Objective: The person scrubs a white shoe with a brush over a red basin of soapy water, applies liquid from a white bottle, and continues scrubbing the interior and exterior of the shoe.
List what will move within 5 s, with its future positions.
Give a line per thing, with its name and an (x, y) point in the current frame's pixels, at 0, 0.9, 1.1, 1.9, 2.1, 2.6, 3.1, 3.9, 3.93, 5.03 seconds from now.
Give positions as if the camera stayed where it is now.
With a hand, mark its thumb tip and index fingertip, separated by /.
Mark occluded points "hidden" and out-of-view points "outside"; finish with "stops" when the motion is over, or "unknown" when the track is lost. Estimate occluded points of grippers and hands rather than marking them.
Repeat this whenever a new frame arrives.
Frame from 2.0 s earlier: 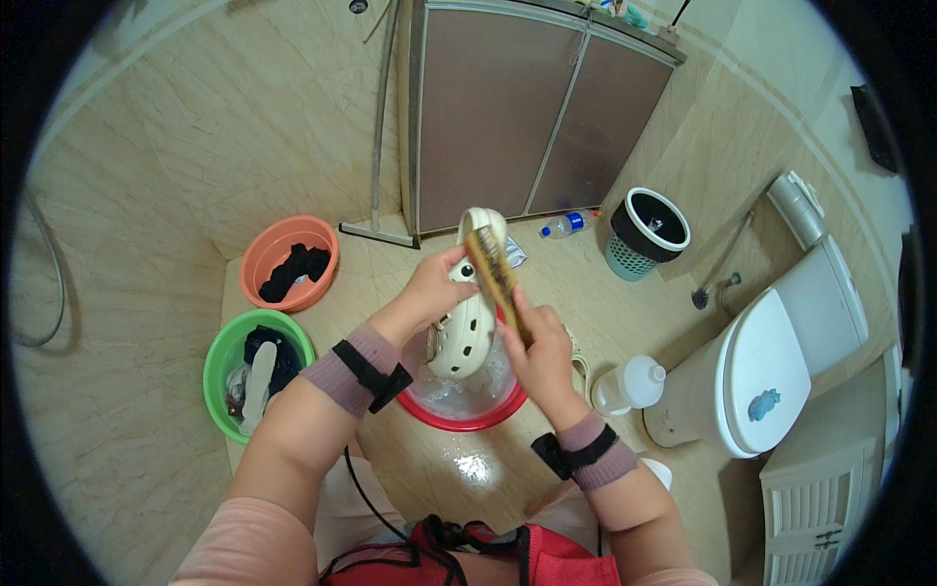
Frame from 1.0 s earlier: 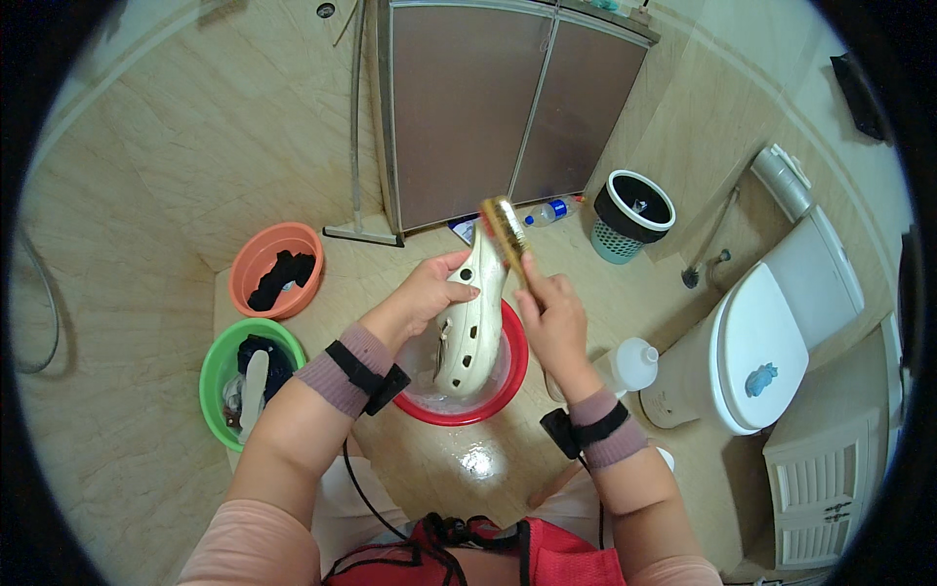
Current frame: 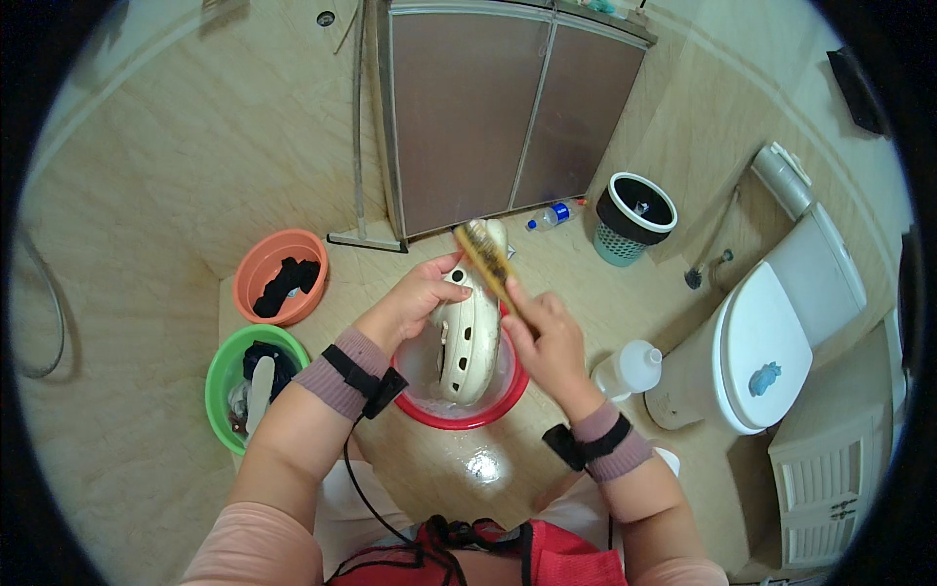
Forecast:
white clog shoe: (471, 318) (474, 324) (487, 319) (464, 313) (485, 328) (473, 332) (482, 313) (476, 293) (476, 291) (454, 340)
wooden scrub brush: (490, 270) (487, 274) (536, 245) (487, 282) (522, 253) (495, 268) (534, 247) (537, 253) (537, 251) (495, 275)
left hand: (470, 296)/(486, 261) (485, 308)/(497, 274) (488, 307)/(500, 274) (483, 296)/(485, 270) (489, 311)/(493, 284) (489, 320)/(496, 292) (483, 318)/(484, 285) (465, 311)/(479, 270) (465, 309)/(479, 264) (489, 336)/(482, 303)
right hand: (514, 320)/(517, 277) (513, 319)/(517, 280) (527, 303)/(534, 265) (495, 335)/(507, 290) (514, 306)/(527, 267) (507, 318)/(517, 279) (520, 306)/(533, 269) (533, 302)/(548, 267) (533, 303)/(548, 266) (524, 309)/(531, 278)

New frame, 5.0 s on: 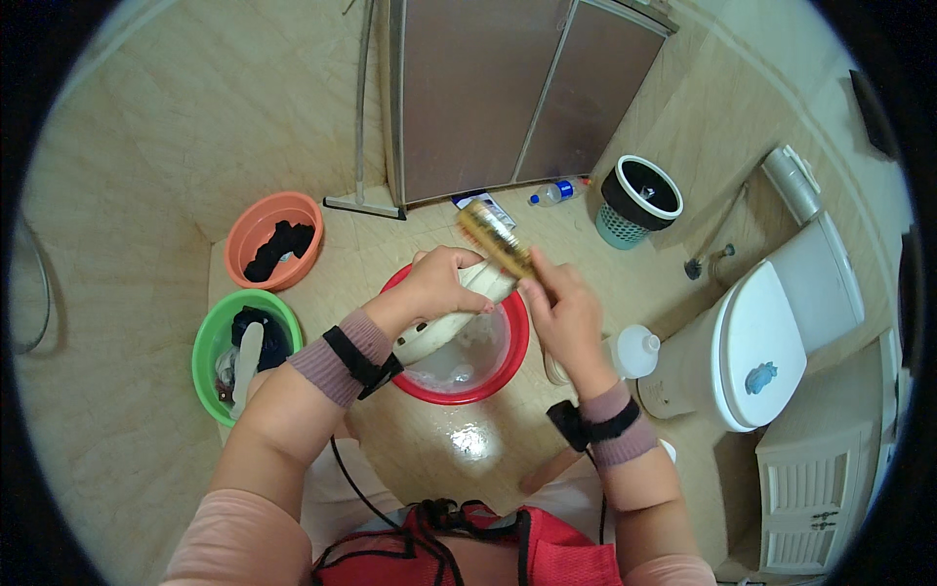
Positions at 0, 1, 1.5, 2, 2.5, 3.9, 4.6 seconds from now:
white clog shoe: (454, 312) (477, 304) (455, 308) (475, 303) (461, 305) (455, 274) (464, 256)
wooden scrub brush: (502, 246) (552, 228) (501, 247) (549, 232) (518, 241) (490, 251) (499, 239)
left hand: (491, 309)/(485, 275) (497, 308)/(499, 279) (494, 305)/(496, 275) (495, 302)/(499, 273) (494, 294)/(495, 267) (475, 285)/(476, 244) (472, 282)/(469, 232)
right hand: (531, 283)/(539, 252) (551, 272)/(559, 246) (536, 278)/(543, 249) (550, 273)/(558, 246) (541, 281)/(548, 253) (534, 280)/(535, 246) (525, 276)/(531, 247)

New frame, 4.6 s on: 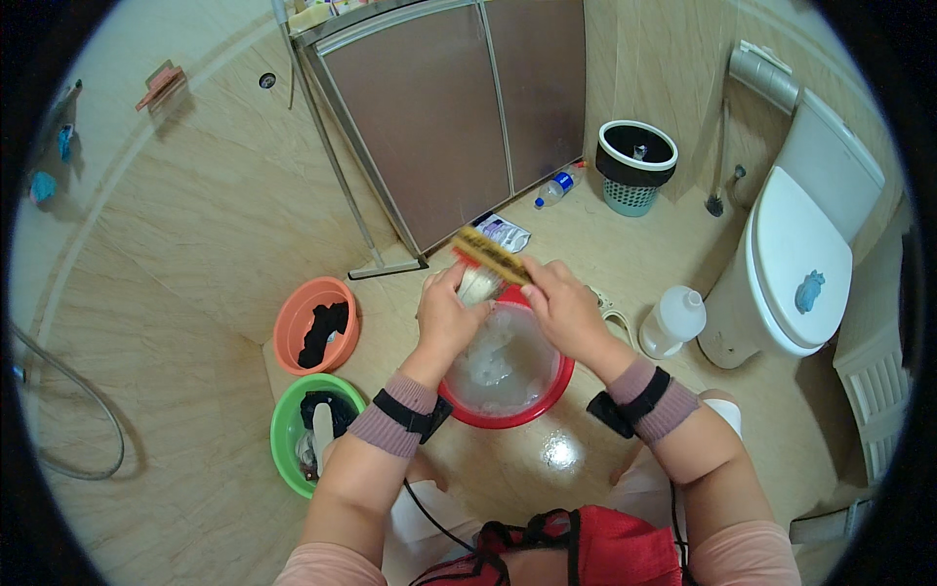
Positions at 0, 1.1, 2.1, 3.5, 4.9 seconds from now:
white clog shoe: (477, 287) (499, 274) (488, 279) (495, 299) (480, 289)
wooden scrub brush: (499, 261) (537, 240) (511, 244) (538, 242) (496, 258)
left hand: (493, 308)/(474, 263) (508, 298)/(481, 259) (506, 304)/(480, 268) (510, 304)/(496, 279) (498, 305)/(480, 274)

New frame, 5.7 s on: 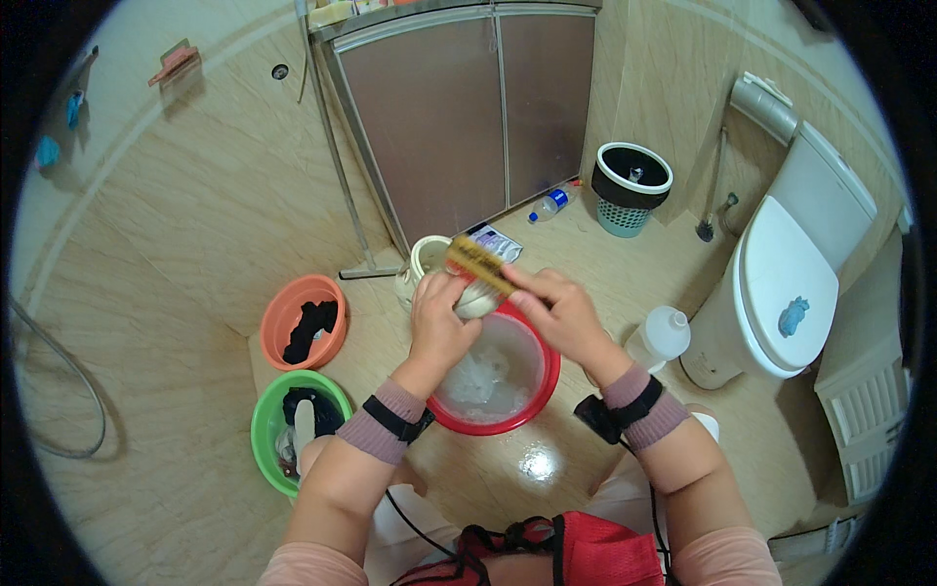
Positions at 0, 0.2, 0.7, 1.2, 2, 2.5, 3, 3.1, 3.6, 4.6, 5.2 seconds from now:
white clog shoe: (457, 290) (474, 283) (462, 296) (477, 282) (482, 287) (474, 281) (468, 278) (456, 280) (485, 263) (461, 253) (421, 255)
wooden scrub brush: (489, 270) (531, 255) (490, 275) (528, 251) (524, 260) (515, 264) (513, 267) (500, 268) (545, 269) (505, 244) (479, 264)
left hand: (475, 316)/(474, 282) (479, 316)/(477, 280) (482, 313)/(470, 277) (481, 309)/(470, 274) (482, 314)/(475, 276) (479, 308)/(461, 269) (483, 306)/(462, 274) (479, 303)/(457, 272) (490, 302)/(464, 267) (471, 276)/(488, 264) (445, 262)/(458, 255)
right hand: (525, 297)/(515, 270) (535, 284)/(530, 258) (525, 300)/(514, 270) (543, 282)/(535, 254) (542, 291)/(534, 266) (534, 288)/(527, 269) (533, 300)/(526, 273) (524, 302)/(516, 274) (547, 270)/(540, 269) (504, 284)/(513, 254) (501, 318)/(500, 270)

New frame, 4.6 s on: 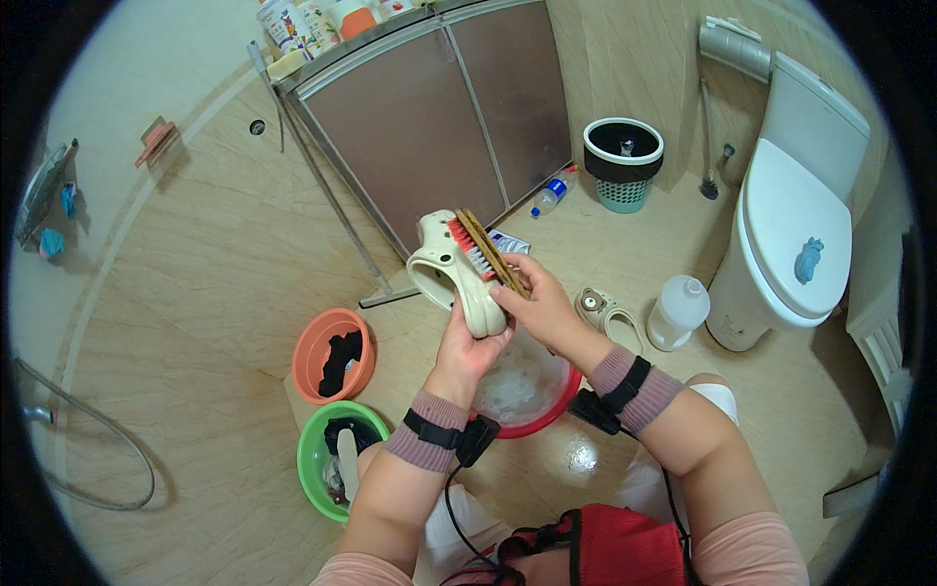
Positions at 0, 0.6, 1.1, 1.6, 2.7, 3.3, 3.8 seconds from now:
white clog shoe: (452, 270) (416, 278) (418, 288) (447, 257) (424, 277) (421, 271) (462, 267)
wooden scrub brush: (488, 253) (465, 278) (470, 288) (513, 245) (462, 300) (490, 268) (507, 257)
left hand: (466, 289)/(481, 275) (440, 281)/(451, 272) (441, 287)/(448, 276) (456, 282)/(468, 277) (439, 287)/(455, 278) (440, 288)/(456, 281) (464, 295)/(479, 290)
right hand: (494, 292)/(498, 261) (496, 326)/(486, 279) (503, 326)/(492, 288) (523, 275)/(518, 251) (498, 337)/(480, 297) (519, 305)/(512, 269) (524, 283)/(516, 254)

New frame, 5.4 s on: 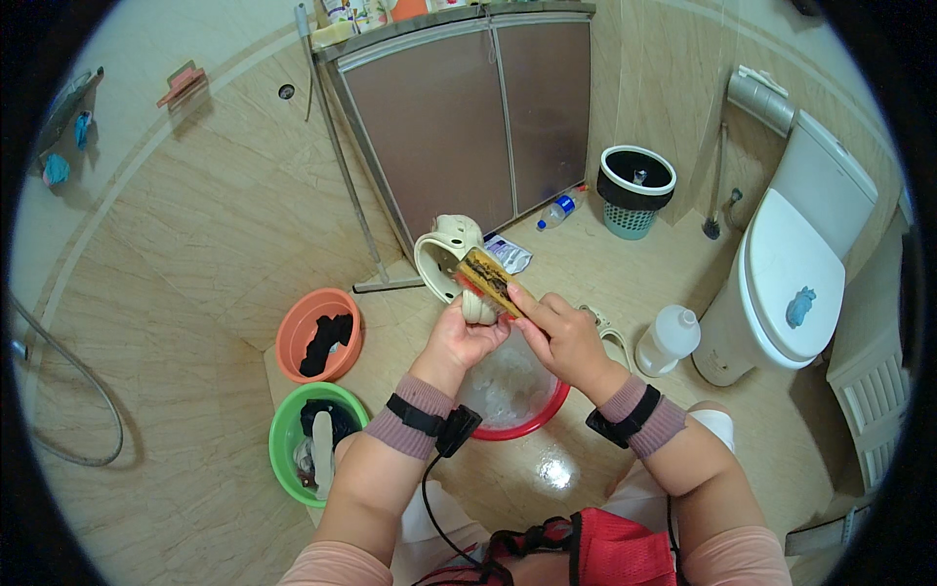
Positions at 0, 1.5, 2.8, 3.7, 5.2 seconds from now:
white clog shoe: (454, 264) (461, 266) (460, 261) (493, 282) (480, 252)
wooden scrub brush: (493, 284) (496, 289) (507, 294) (568, 228) (535, 307)
left hand: (467, 286)/(486, 279) (474, 298)/(478, 295) (468, 302)/(470, 292) (469, 331)/(487, 322) (464, 292)/(469, 265)
right hand: (520, 328)/(512, 286) (527, 327)/(514, 290) (529, 326)/(522, 278) (571, 260)/(576, 223) (538, 334)/(524, 299)

